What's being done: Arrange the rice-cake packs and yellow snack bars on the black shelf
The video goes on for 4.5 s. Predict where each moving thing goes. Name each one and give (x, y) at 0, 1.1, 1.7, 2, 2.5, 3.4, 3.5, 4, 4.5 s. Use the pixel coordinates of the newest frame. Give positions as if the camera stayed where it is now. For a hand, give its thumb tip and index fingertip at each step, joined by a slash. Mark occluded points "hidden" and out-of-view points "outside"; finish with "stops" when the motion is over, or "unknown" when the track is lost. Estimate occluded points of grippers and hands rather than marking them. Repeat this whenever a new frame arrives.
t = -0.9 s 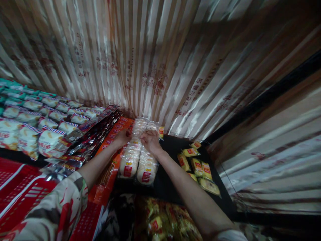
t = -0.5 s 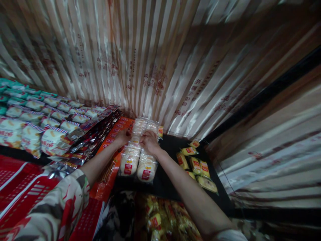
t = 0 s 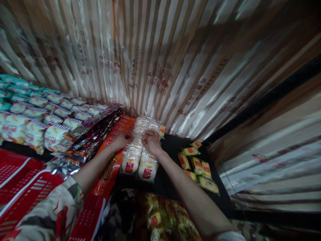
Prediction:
left hand: (133, 139)/(131, 140) (131, 144)/(130, 145) (131, 143)/(130, 143) (130, 144)/(128, 142) (130, 145)/(129, 142) (128, 144)/(128, 143) (127, 144)/(127, 143) (129, 160)/(130, 158) (150, 124)/(151, 125)
right hand: (143, 140)/(142, 141) (142, 146)/(140, 147) (139, 150)/(139, 150) (141, 149)/(139, 150) (141, 149)/(139, 149) (139, 154)/(138, 155) (139, 154)/(138, 155) (139, 152)/(138, 150) (164, 124)/(160, 124)

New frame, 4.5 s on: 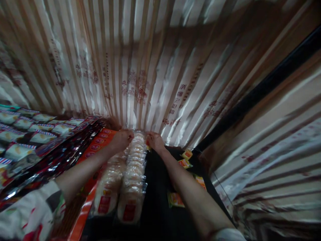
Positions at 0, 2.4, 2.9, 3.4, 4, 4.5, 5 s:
right hand: (149, 135)/(145, 135) (144, 136)/(144, 137) (144, 142)/(142, 143) (144, 139)/(142, 140) (144, 147)/(145, 149) (144, 145)/(143, 146) (144, 151)/(146, 152)

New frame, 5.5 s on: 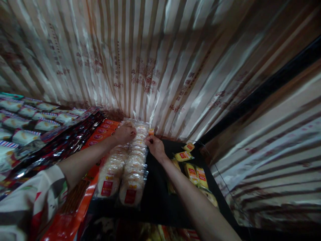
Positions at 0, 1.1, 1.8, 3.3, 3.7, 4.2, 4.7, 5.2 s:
left hand: (134, 134)/(134, 135) (133, 136)/(133, 137) (133, 139)/(132, 141) (132, 148)/(132, 150) (132, 149)/(133, 151) (132, 154)/(131, 155) (132, 151)/(130, 153) (131, 152)/(132, 153)
right hand: (146, 140)/(146, 142) (145, 146)/(145, 146) (146, 147)/(147, 149) (144, 154)/(144, 156) (145, 153)/(144, 155) (145, 152)/(145, 153) (143, 158)/(145, 157) (142, 159)/(144, 160)

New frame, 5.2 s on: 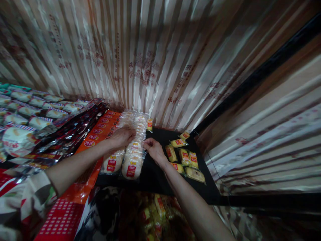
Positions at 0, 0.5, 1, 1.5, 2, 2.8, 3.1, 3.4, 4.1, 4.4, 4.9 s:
left hand: (133, 137)/(133, 138) (132, 137)/(134, 138) (133, 139)/(134, 139) (132, 142)/(133, 143) (132, 142)/(133, 142) (131, 149)/(133, 147) (131, 149)/(132, 147) (131, 148)/(131, 147) (128, 178)/(133, 176) (129, 179)/(135, 174) (130, 183)/(135, 177)
right hand: (142, 143)/(144, 145) (141, 147)/(143, 149) (142, 144)/(143, 147) (143, 147)/(145, 151) (142, 149)/(143, 154) (144, 154)/(146, 158) (141, 157)/(142, 160) (141, 155)/(142, 159) (143, 157)/(145, 154) (140, 160)/(143, 149) (141, 164)/(145, 152)

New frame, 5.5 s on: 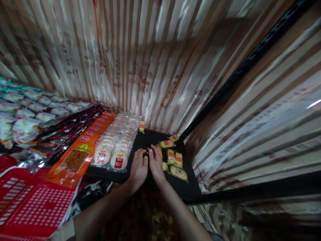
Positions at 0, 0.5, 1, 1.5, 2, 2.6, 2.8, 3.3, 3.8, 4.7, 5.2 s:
yellow snack bar: (159, 151) (159, 151) (159, 151) (159, 151) (159, 151) (158, 150) (155, 148) (149, 134) (143, 128) stops
left hand: (144, 157)/(146, 152) (143, 147)/(143, 142) (146, 149)/(145, 144) (147, 149)/(146, 144) (147, 156)/(148, 149) (151, 159)/(153, 153) (151, 155)/(154, 149) (149, 144)/(149, 138) (147, 139)/(145, 134) (145, 137)/(142, 133) (146, 142)/(147, 138)
right hand: (150, 150)/(150, 145) (145, 133)/(143, 130) (141, 131)/(139, 127) (142, 129)/(141, 125) (159, 138)/(157, 133) (160, 150)/(161, 144) (159, 147)/(160, 142) (150, 138)/(150, 135) (145, 132)/(145, 128) (143, 131)/(143, 129) (151, 133)/(151, 129)

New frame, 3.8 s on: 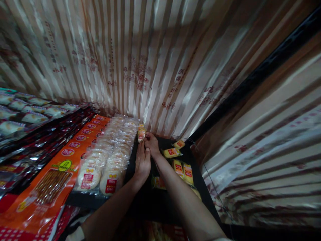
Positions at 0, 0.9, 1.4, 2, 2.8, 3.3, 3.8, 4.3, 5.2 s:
yellow snack bar: (159, 183) (159, 183) (159, 183) (162, 184) (149, 150) (141, 138) (140, 138) (140, 137) (138, 139)
left hand: (147, 149)/(145, 141) (144, 147)/(141, 140) (146, 154)/(147, 147) (153, 189)/(159, 177) (146, 165)/(150, 150) (144, 158)/(142, 145) (143, 157)/(141, 143) (142, 156)/(141, 141) (148, 166)/(147, 151)
right hand: (144, 138)/(144, 133) (142, 137)/(142, 134) (152, 141)/(152, 136) (165, 187)/(160, 174) (149, 153)/(152, 153) (141, 140)/(143, 140) (142, 140)/(143, 137) (141, 140)/(142, 135) (173, 155)/(168, 149)

